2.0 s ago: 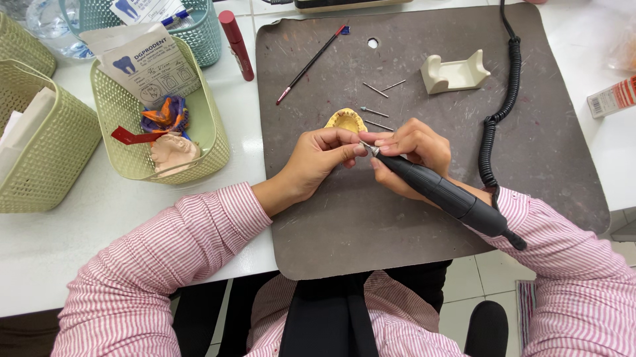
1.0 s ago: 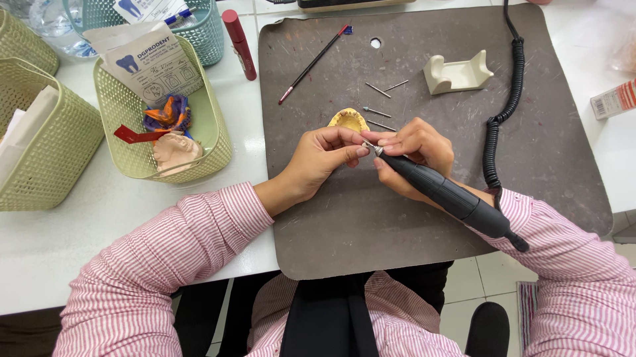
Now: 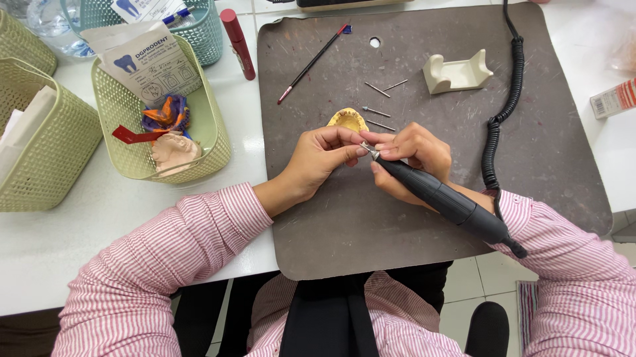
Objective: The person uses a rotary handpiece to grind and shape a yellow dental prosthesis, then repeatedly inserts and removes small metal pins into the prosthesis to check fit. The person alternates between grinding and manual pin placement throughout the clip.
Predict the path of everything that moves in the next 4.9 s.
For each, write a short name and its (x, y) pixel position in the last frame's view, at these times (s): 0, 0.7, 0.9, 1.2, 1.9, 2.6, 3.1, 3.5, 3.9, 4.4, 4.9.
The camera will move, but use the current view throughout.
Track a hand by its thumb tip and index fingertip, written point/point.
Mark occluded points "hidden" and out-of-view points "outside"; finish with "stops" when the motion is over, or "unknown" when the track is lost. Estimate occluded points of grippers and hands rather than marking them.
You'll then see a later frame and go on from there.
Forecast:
black rotary handpiece: (444, 200) (446, 199) (446, 199) (447, 195) (442, 198) (439, 200) (442, 198) (444, 200) (445, 198) (444, 194) (465, 156)
right hand: (374, 159)/(388, 153) (374, 158)/(387, 150) (374, 159)/(388, 151) (377, 156)/(390, 146) (374, 158)/(389, 150) (373, 158)/(389, 152) (376, 158)/(391, 149) (375, 159)/(389, 151) (375, 158)/(387, 152) (374, 156)/(385, 147) (395, 125)/(405, 118)

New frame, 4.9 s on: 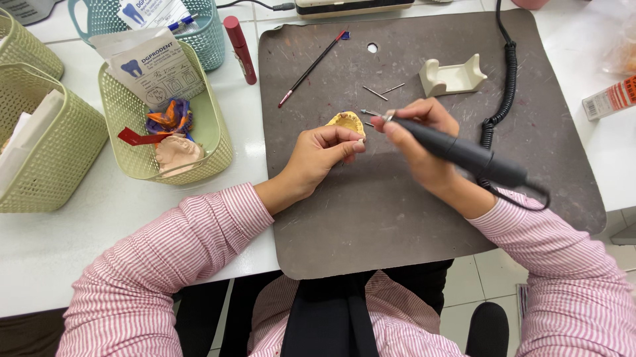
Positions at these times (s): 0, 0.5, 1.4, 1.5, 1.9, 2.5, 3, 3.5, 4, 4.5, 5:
black rotary handpiece: (460, 154) (475, 70) (458, 69) stops
tiny white tooth crown: (361, 141) (364, 143) (371, 142) (370, 142) (366, 137) (347, 106) hidden hidden hidden hidden hidden
left hand: (357, 146)/(362, 140) (360, 147)/(364, 141) (367, 147)/(371, 142) (367, 147)/(371, 141) (363, 144)/(368, 138) (345, 109)/(343, 102) (346, 121)/(343, 116) (347, 122)/(348, 115) (349, 119)/(344, 114) (343, 113)/(342, 110) (344, 113)/(343, 107)
right hand: (392, 125)/(402, 118) (444, 50)/(434, 69) outside outside outside (381, 112)/(389, 101) (354, 135)/(352, 115) (354, 134)/(354, 117) (357, 132)/(360, 109) (356, 129)/(353, 108) (356, 130)/(352, 109)

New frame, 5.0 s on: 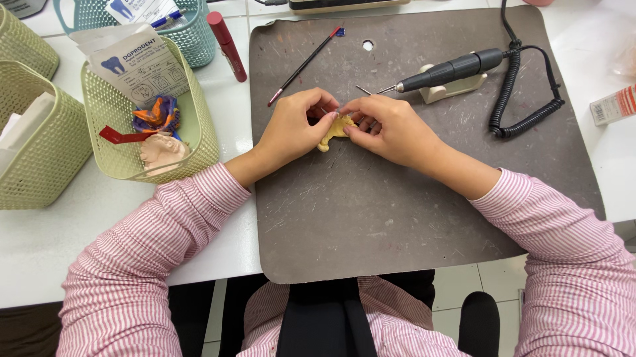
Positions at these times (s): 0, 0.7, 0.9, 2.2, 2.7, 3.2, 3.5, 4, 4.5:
yellow dental arch model: (336, 129) (338, 128) (337, 128) (337, 127) (339, 123) (339, 125) (340, 128) (336, 151) (335, 153)
left hand: (335, 115)/(335, 109) (337, 118)/(336, 112) (331, 109)/(333, 108) (331, 118)/(335, 112) (331, 114)/(334, 102) (332, 118)/(336, 104) (332, 118)/(339, 106) (329, 142)/(334, 124) (327, 157)/(329, 127)
right hand: (347, 132)/(343, 111) (347, 129)/(351, 103) (351, 117)/(358, 94) (354, 128)/(356, 116) (357, 117)/(357, 114) (358, 115)/(361, 107) (378, 97)/(383, 99) (371, 112)/(379, 108) (340, 117)/(342, 111)

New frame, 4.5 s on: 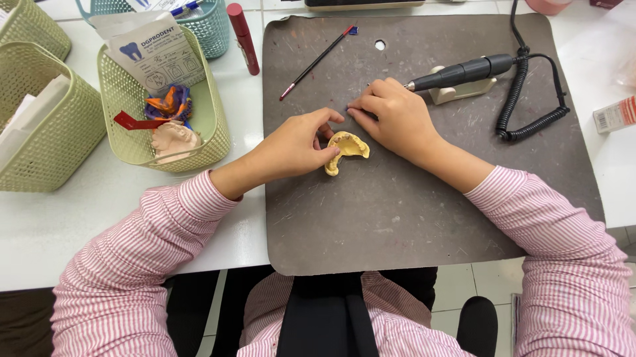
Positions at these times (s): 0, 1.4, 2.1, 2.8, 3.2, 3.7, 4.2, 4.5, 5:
small blue articulating paper strip: (347, 110) (350, 113) (360, 133) (350, 136) (349, 132) (349, 136) stops
left hand: (338, 152)/(340, 122) (344, 117)/(344, 113) (348, 145)/(343, 141) (344, 143)/(335, 144) (343, 144)/(337, 141) stops
right hand: (352, 113)/(354, 107) (358, 117)/(360, 113) (370, 137)/(373, 135) (357, 141)/(362, 141) (357, 138)/(360, 137) (357, 141)/(362, 142) stops

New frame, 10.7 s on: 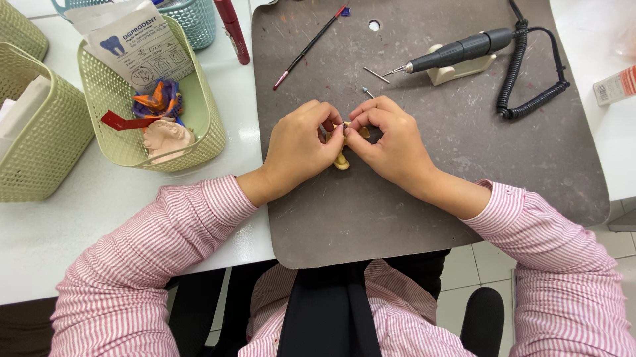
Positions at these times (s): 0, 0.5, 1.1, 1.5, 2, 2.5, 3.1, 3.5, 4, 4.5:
black rotary handpiece: (458, 52) (458, 52) (458, 52) (458, 52) (458, 52) (458, 52) (470, 48) (491, 34) outside outside
yellow dental arch model: (344, 145) (347, 145) (344, 146) (344, 140) (347, 133) (359, 124) stops
small blue articulating paper strip: (345, 126) (345, 127) (345, 125) (350, 123) (354, 107) stops
left hand: (340, 129)/(336, 125) (341, 129)/(337, 126) (342, 125)/(331, 127) (340, 127)/(334, 124) (338, 124)/(337, 119) (357, 130)/(359, 123) (367, 179)/(360, 179) (370, 179)/(370, 173) (364, 181)/(361, 175) (378, 193)/(379, 185)
right hand: (349, 132)/(355, 128) (349, 131)/(354, 128) (349, 131)/(353, 127) (359, 129)/(361, 123) (389, 80)/(383, 73) (477, 34)/(466, 78) (479, 41)/(467, 64) (509, 23)/(483, 47) outside outside

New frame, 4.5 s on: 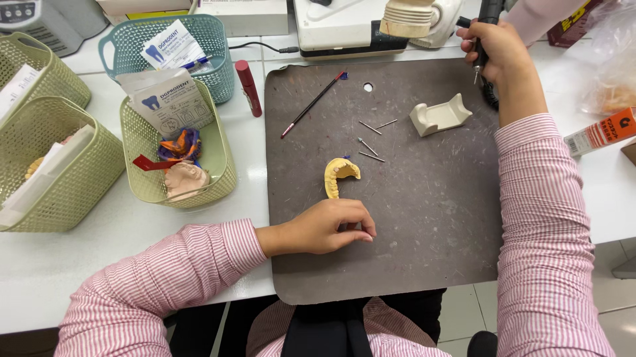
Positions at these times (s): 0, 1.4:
black rotary handpiece: (487, 25) (496, 40)
left hand: (368, 241)/(369, 234) (352, 180)/(359, 178)
right hand: (467, 31)/(470, 25) (500, 20)/(459, 51)

